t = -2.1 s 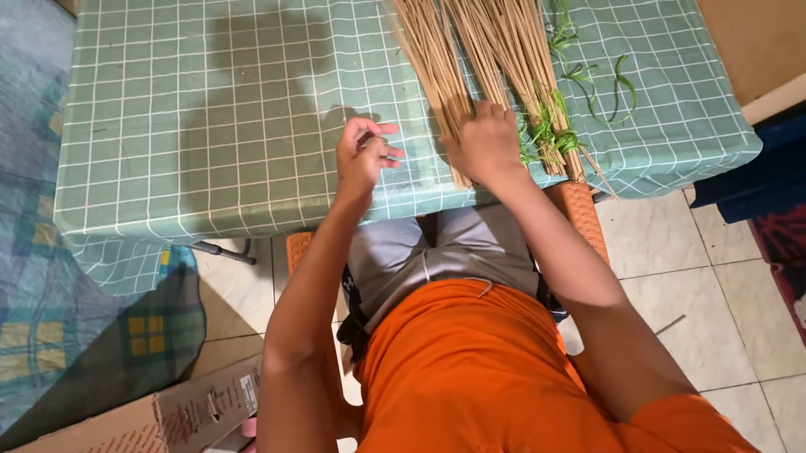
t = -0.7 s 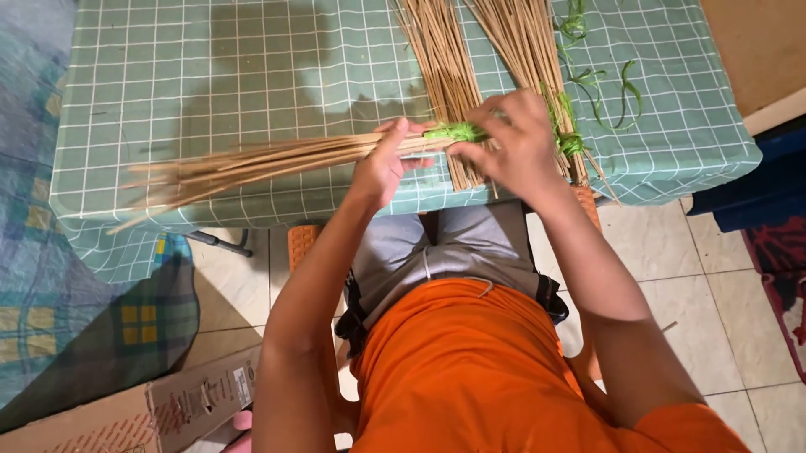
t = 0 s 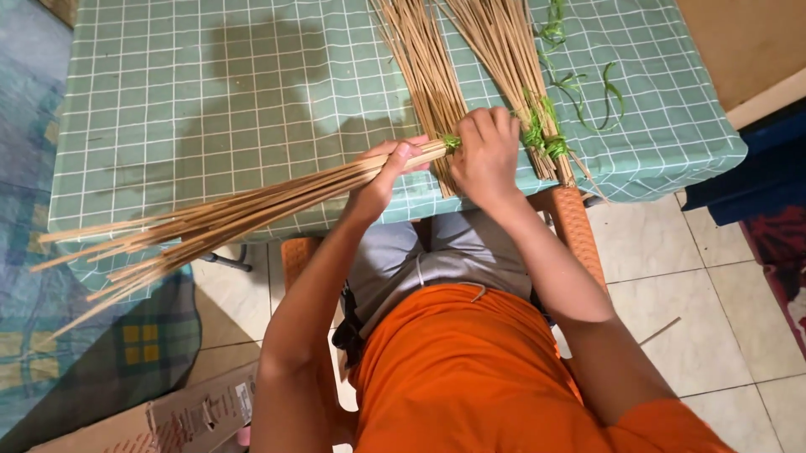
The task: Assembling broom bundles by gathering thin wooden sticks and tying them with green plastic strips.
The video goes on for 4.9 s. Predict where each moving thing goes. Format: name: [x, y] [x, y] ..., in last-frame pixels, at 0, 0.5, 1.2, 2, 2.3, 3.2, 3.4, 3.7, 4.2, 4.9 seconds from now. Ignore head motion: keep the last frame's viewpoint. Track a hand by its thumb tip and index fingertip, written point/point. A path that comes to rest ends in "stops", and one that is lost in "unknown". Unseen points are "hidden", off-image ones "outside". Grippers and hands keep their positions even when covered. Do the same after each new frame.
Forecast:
bundle of thin wooden sticks: [271, 201] [271, 181] [271, 171] [268, 185] [270, 171] [293, 115] [288, 75] [371, 52] [430, 82] hidden
green plastic strip: [453, 143] [423, 126] [474, 172] [492, 171] [514, 153] [564, 67] stops
left hand: [416, 146]/[429, 151] [362, 126]/[380, 134] [414, 160]/[425, 173] [420, 167]/[430, 177] [388, 153]/[405, 163] [388, 144]/[390, 155] [406, 136]/[408, 141] [413, 103]/[400, 102] [425, 114]/[421, 106] [403, 123]/[405, 121]
right hand: [468, 147]/[462, 138] [461, 145]/[464, 174] [466, 194]/[466, 131] [463, 186]/[473, 144] [483, 170]/[489, 146] [498, 101]/[505, 59] [414, 209]/[414, 122] [437, 181]/[439, 121] [451, 186]/[469, 137] [523, 151]/[532, 125]

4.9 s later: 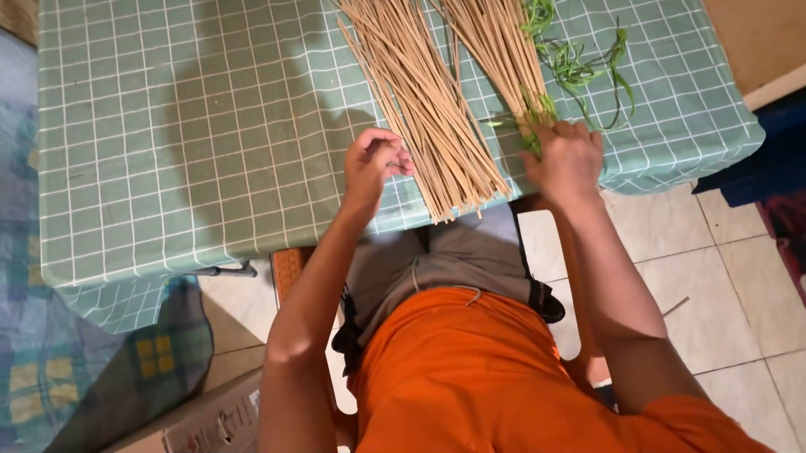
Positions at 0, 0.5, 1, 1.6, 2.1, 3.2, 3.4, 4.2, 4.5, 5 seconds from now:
bundle of thin wooden sticks: [497, 57] [501, 65] [499, 51] [516, 44] [300, 107] [255, 207] [245, 198] [270, 195] [282, 199] [277, 196]
green plastic strip: [533, 131] [537, 137] [528, 137] [539, 136] [462, 180] [432, 179] [404, 137] [462, 189] [469, 197] [494, 181]
left hand: [396, 143]/[398, 139] [387, 148]/[387, 147] [382, 147]/[383, 143] [395, 156]/[396, 152] [407, 155]/[414, 141] [400, 151]/[411, 148] [362, 135]/[373, 132] [412, 181]/[423, 183] [415, 177]/[428, 180] [397, 171]/[406, 172]
right hand: [526, 157]/[535, 130] [524, 129]/[548, 102] [509, 149]/[539, 130] [514, 154]/[533, 116] [450, 185]/[459, 152] [459, 151]/[450, 155] [533, 153]/[513, 153] [465, 203]/[464, 171] [457, 211]/[463, 178] [471, 196]/[477, 171]

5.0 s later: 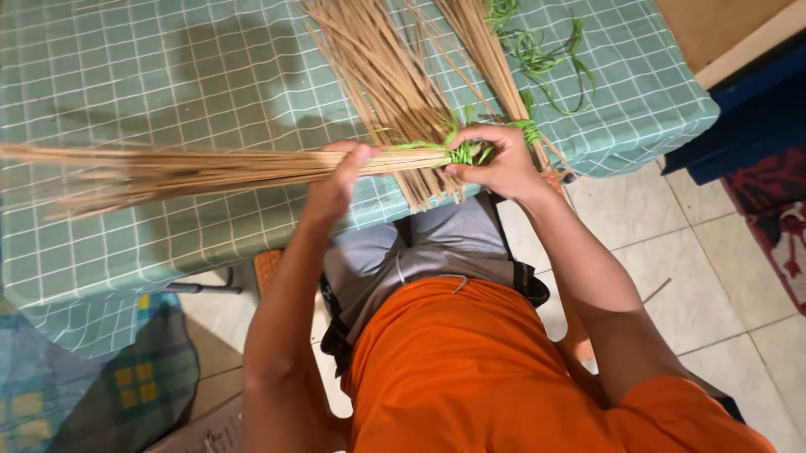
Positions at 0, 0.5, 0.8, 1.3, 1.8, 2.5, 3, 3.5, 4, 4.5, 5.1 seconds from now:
bundle of thin wooden sticks: [246, 170] [236, 155] [237, 153] [232, 148] [229, 140] [276, 71] [377, 49] hidden hidden hidden hidden
bundle of thin wooden sticks: [486, 57] [486, 57] [486, 57] [486, 57] [486, 57] [486, 57] [486, 57] [486, 57] [486, 57] [483, 29] [375, 37]
green plastic strip: [466, 152] [579, 27] [529, 58] [536, 71] [550, 72] [550, 46] hidden hidden hidden hidden hidden
left hand: [370, 151]/[380, 153] [315, 140]/[314, 140] [306, 140]/[310, 141] [305, 142]/[311, 149] [317, 140]/[328, 144] [385, 152]/[382, 154] [376, 94]/[371, 90] [349, 112]/[350, 113] [379, 88]/[359, 78] [369, 117]/[367, 111] [396, 135]/[386, 120]
right hand: [446, 173]/[449, 146] outside outside/[643, 19] [546, 16]/outside [566, 73]/[540, 60] [401, 197]/[407, 114] [422, 134]/[418, 82] [439, 97]/[432, 82] [440, 106]/[435, 105] [512, 98]/[533, 93] [446, 124]/[456, 107]

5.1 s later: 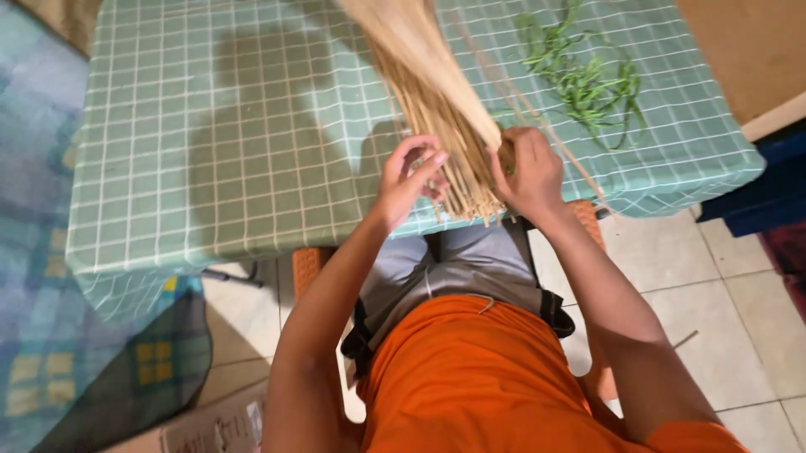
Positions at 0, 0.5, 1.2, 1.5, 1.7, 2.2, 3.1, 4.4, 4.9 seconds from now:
bundle of thin wooden sticks: [435, 63] [318, 170] [315, 188] [301, 174] [302, 172] [316, 158] [309, 160] [290, 151] [294, 154]
green plastic strip: hidden [467, 148] [506, 164] [488, 169] [478, 153] [480, 137] [480, 172] [479, 162] [514, 157]
left hand: [442, 154]/[434, 139] [417, 150]/[428, 152] [444, 169]/[453, 165] [426, 154]/[441, 150] [415, 144]/[429, 141] [376, 135]/[390, 137] [403, 157]/[414, 160] [386, 152]/[396, 153] [371, 146]/[379, 148]
right hand: [490, 149]/[502, 135] [486, 156]/[491, 156] [521, 168]/[511, 167] [500, 172]/[493, 176] [484, 168]/[479, 161] [548, 131]/[530, 140] [488, 184]/[486, 162] [488, 175]/[485, 132] [505, 171]/[512, 145]

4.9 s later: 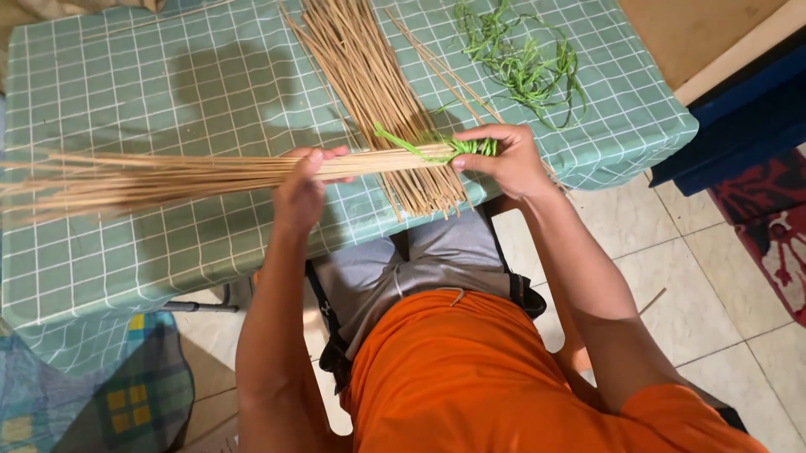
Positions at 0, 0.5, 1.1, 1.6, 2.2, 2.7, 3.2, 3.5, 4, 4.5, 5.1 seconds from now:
bundle of thin wooden sticks: [239, 174] [250, 159] [340, 81] [383, 59] hidden hidden hidden hidden hidden hidden hidden
green plastic strip: [463, 148] [551, 34] hidden hidden hidden hidden hidden hidden hidden hidden hidden
left hand: [319, 155]/[328, 156] [321, 157]/[327, 159] [401, 118]/[397, 113] [342, 96]/[339, 99] [361, 95]/[343, 91] [340, 125]/[338, 118] [355, 132]/[373, 144] [351, 137]/[359, 140] [361, 134]/[376, 123] [351, 139]/[346, 113] [365, 144]/[378, 155]
right hand: [456, 164]/[458, 138] [536, 21]/[560, 11] [394, 189]/[405, 105] [419, 141]/[422, 97] [420, 122]/[429, 106] [447, 122]/[447, 123] [412, 165]/[416, 170] [437, 178]/[440, 178] [410, 187]/[410, 189] [391, 208]/[394, 198] [385, 239]/[388, 214]

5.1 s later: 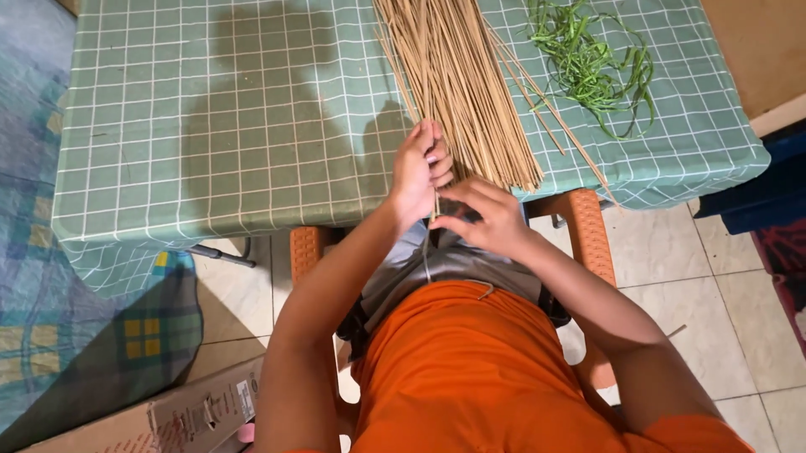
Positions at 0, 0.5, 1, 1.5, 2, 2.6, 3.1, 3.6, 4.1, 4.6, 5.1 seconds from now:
small bunch of thin wooden sticks: [424, 88] [418, 76] [413, 83] [417, 85] [405, 79] [420, 90] [428, 84] [412, 94] [424, 97] [407, 94] [406, 88]
left hand: [426, 121]/[437, 135] [412, 121]/[428, 133] [410, 125]/[426, 135] [429, 136]/[440, 144] [409, 124]/[422, 137] [424, 133]/[443, 140] [427, 133]/[443, 156] [414, 128]/[432, 144] [419, 132]/[450, 149] [405, 123]/[422, 144] [407, 122]/[422, 145]
right hand: [431, 220]/[439, 196] [462, 200]/[470, 185] [510, 168]/[509, 167] [446, 223]/[447, 222] [479, 198]/[480, 192] [477, 209]/[474, 206] [458, 225]/[466, 202] [497, 191]/[496, 182] [447, 226]/[446, 224] [493, 178]/[496, 174] [494, 185]/[496, 170]

